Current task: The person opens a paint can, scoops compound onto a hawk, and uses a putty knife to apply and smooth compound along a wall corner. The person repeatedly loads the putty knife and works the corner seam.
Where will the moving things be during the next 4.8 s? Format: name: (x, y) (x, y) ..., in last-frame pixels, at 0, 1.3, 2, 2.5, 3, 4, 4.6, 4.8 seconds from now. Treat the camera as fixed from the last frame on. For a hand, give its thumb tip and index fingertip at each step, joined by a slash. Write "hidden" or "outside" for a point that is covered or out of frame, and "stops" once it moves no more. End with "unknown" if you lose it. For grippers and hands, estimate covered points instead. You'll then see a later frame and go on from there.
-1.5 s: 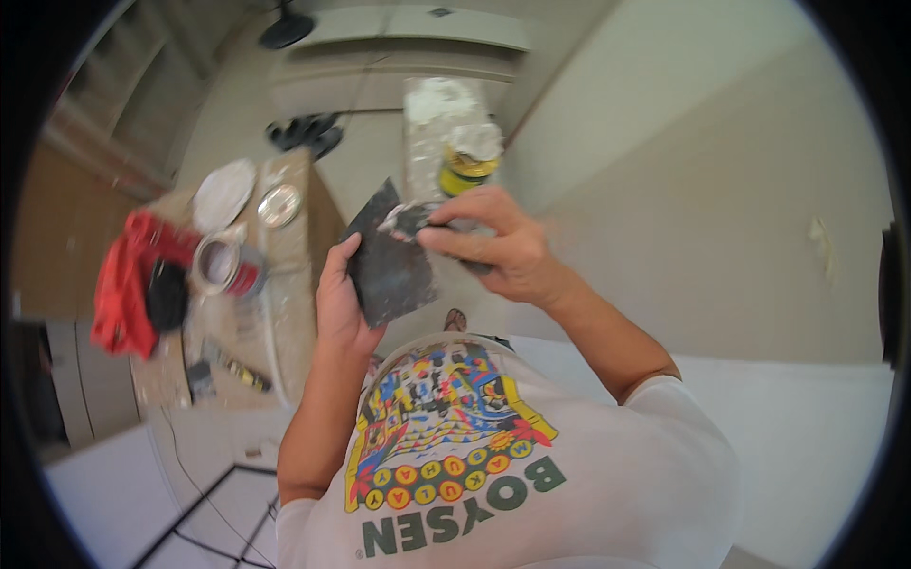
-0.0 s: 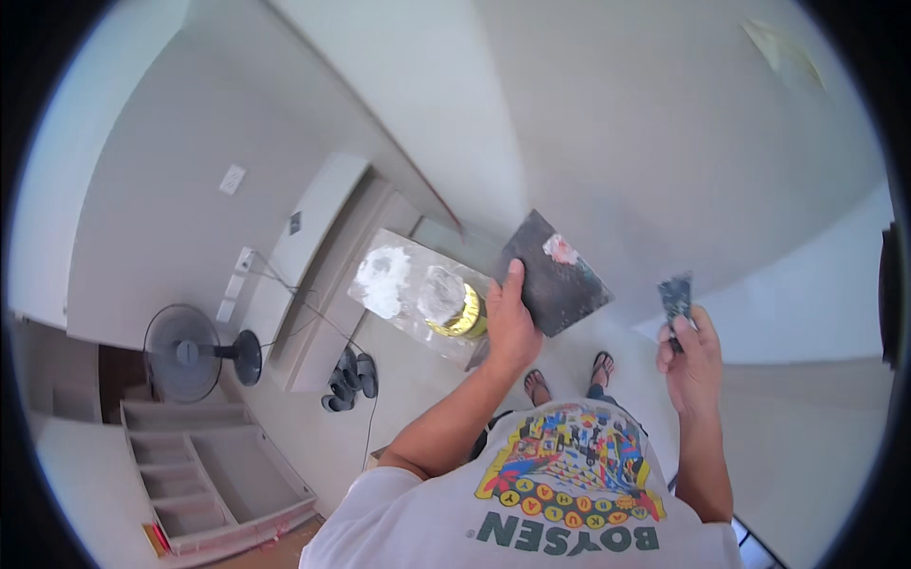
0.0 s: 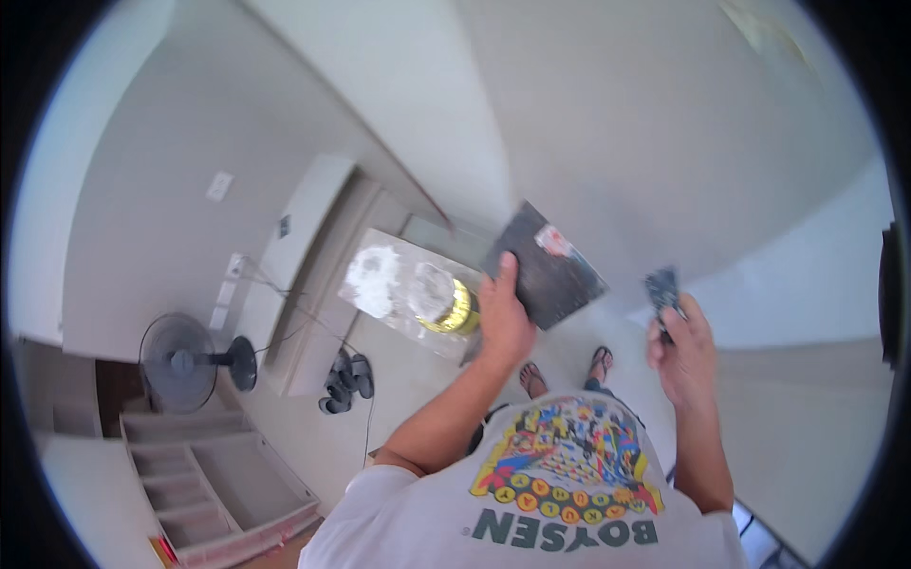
dark rectangular metal hawk plate: (544, 266) (739, 375) (783, 369) (795, 357) (802, 352) (797, 373) (814, 367) (833, 345)
black-handled putty knife: (663, 297) (759, 397) (796, 406) (807, 379) (819, 376) (825, 390) (816, 424) (810, 420)
left hand: (499, 252)/(509, 242) (748, 347)/(751, 358) (778, 358)/(770, 374) (790, 353)/(787, 364) (795, 348)/(795, 359) (810, 344)/(813, 365) (821, 339)/(824, 342) (841, 318)/(845, 321)
right hand: (670, 305)/(659, 304) (746, 426)/(761, 396) (780, 423)/(800, 411) (786, 393)/(808, 382) (794, 384)/(816, 371) (807, 424)/(830, 393) (812, 445)/(789, 448) (814, 447)/(795, 450)

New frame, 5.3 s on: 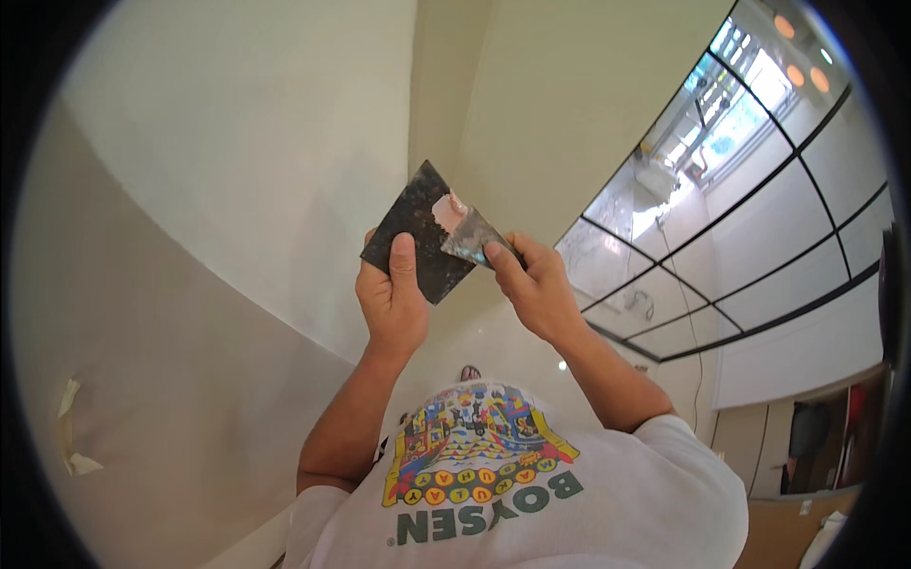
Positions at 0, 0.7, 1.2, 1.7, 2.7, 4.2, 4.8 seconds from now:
dark rectangular metal hawk plate: (420, 235) (450, 298) (537, 231) (590, 231) (710, 312) (780, 488) outside
black-handled putty knife: (478, 242) (499, 273) (607, 263) (616, 235) (736, 328) (772, 497) outside
left hand: (399, 242)/(410, 218) (435, 269)/(451, 268) (522, 215)/(527, 214) (584, 230)/(589, 238) (721, 302)/(719, 312) (784, 485)/(778, 493) outside
right hand: (490, 247)/(496, 268) (516, 300)/(498, 278) (604, 278)/(606, 257) (610, 258)/(627, 239) (724, 339)/(737, 327) (772, 497)/(770, 494) outside

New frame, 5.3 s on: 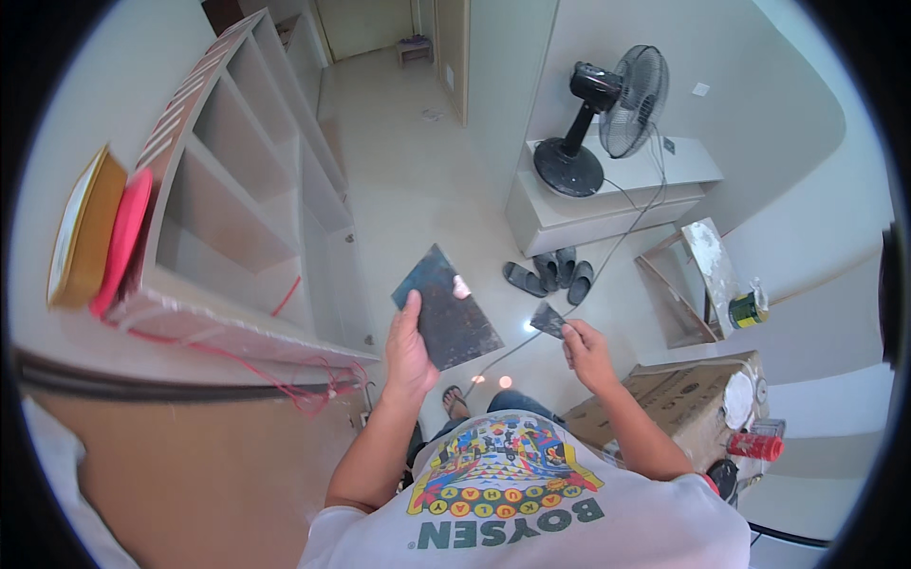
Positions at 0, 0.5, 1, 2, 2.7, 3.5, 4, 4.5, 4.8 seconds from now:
dark rectangular metal hawk plate: (446, 309) (420, 106) (384, 57) (359, 4) (352, 20) (357, 19) (359, 20) (368, 8) (373, 4)
black-handled putty knife: (551, 323) (453, 115) (391, 34) hidden hidden hidden hidden hidden hidden
small wooden step stool: (414, 53) (414, 53) (414, 53) (414, 53) (414, 53) (414, 53) (415, 52) (404, 36) (383, 22)
left hand: (412, 293)/(437, 281) (404, 106)/(414, 106) (372, 51)/(383, 51) (348, 2)/(354, 5) (346, 18)/(350, 23) (353, 19)/(354, 23) (353, 21)/(356, 24) (360, 7)/(365, 11) (366, 5)/(371, 7)
right hand: (564, 327)/(557, 329) (465, 116)/(459, 128) (404, 37)/(397, 28) (361, 2)/(359, 5) (409, 34)/(418, 34) (419, 55)/(426, 56) (411, 47)/(410, 54) (408, 27)/(410, 32) (390, 9)/(391, 12)

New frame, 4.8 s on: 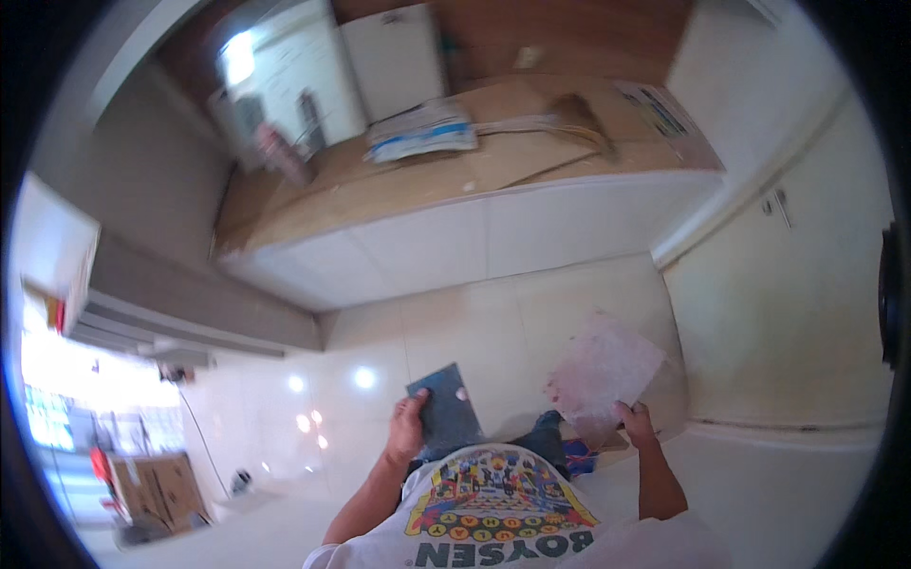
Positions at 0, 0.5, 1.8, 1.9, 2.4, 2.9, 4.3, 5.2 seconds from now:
dark rectangular metal hawk plate: (446, 407) (294, 460) (179, 454) (169, 463) (158, 506) outside outside outside
small wooden step stool: (605, 373) (375, 400) (193, 418) (186, 435) (173, 500) (160, 566) outside (215, 548)
left hand: (418, 390)/(434, 401) (269, 467)/(279, 455) (177, 475)/(178, 463) (168, 483)/(168, 470) (164, 525)/(164, 518) outside outside outside
right hand: (613, 405)/(613, 403) (400, 396)/(414, 387) (194, 409)/(205, 397) (183, 426)/(193, 412) (165, 491)/(171, 480) (156, 565)/(161, 559) outside/(187, 564) (212, 538)/(213, 532)

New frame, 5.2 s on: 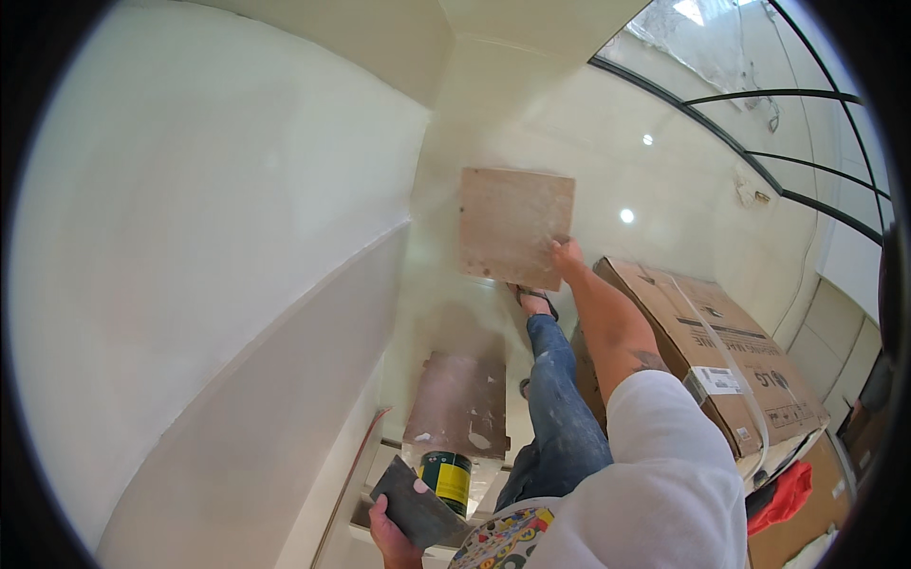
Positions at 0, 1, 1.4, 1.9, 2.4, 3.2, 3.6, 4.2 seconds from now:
dark rectangular metal hawk plate: (419, 506) (382, 541) (328, 514) outside hidden hidden hidden hidden
black-handled putty knife: hidden (408, 528) (522, 520) outside hidden hidden hidden hidden
small wooden step stool: (515, 228) (477, 347) (477, 347) (477, 347) (477, 347) (477, 347) (477, 347) hidden
left hand: (376, 496)/(393, 477) (329, 518)/(365, 517) (290, 503)/(306, 493) outside unknown
right hand: (547, 241)/(559, 241) (415, 542)/(400, 512) (535, 532)/(522, 512) outside unknown

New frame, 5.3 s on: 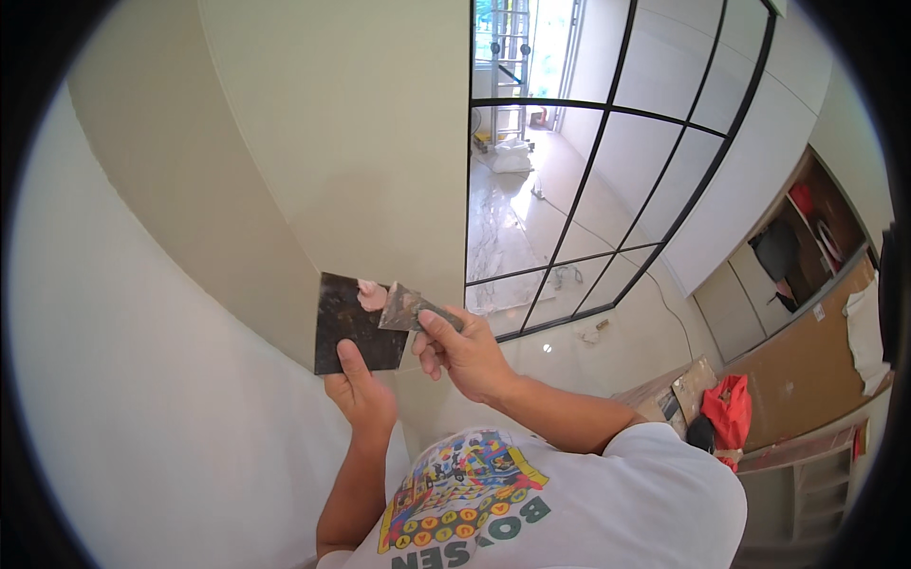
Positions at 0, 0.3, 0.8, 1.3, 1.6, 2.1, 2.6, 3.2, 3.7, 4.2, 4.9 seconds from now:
dark rectangular metal hawk plate: (357, 326) (370, 351) (378, 369) (350, 370) (346, 373) (341, 378) (370, 385) (331, 369) (357, 379) (304, 363) (254, 338)
black-handled putty knife: (410, 310) (400, 312) (389, 348) (390, 333) (360, 350) (354, 370) (383, 348) (380, 345) (364, 322) (349, 298) (287, 267)
left hand: (345, 344)/(353, 320) (356, 368)/(356, 335) (342, 364)/(362, 349) (339, 387)/(342, 365) (345, 391)/(351, 372) (340, 395)/(343, 375) (335, 379)/(355, 361) (323, 385)/(328, 357) (322, 377)/(331, 357) (264, 361)/(282, 327) (215, 311)/(237, 290)
right hand: (426, 311)/(418, 325) (413, 307)/(403, 328) (427, 344)/(390, 342) (410, 352)/(386, 332) (385, 374)/(363, 355) (380, 382)/(359, 364) (417, 358)/(380, 348) (392, 345)/(392, 357) (376, 330)/(359, 321) (376, 303)/(352, 295) (335, 276)/(280, 279)

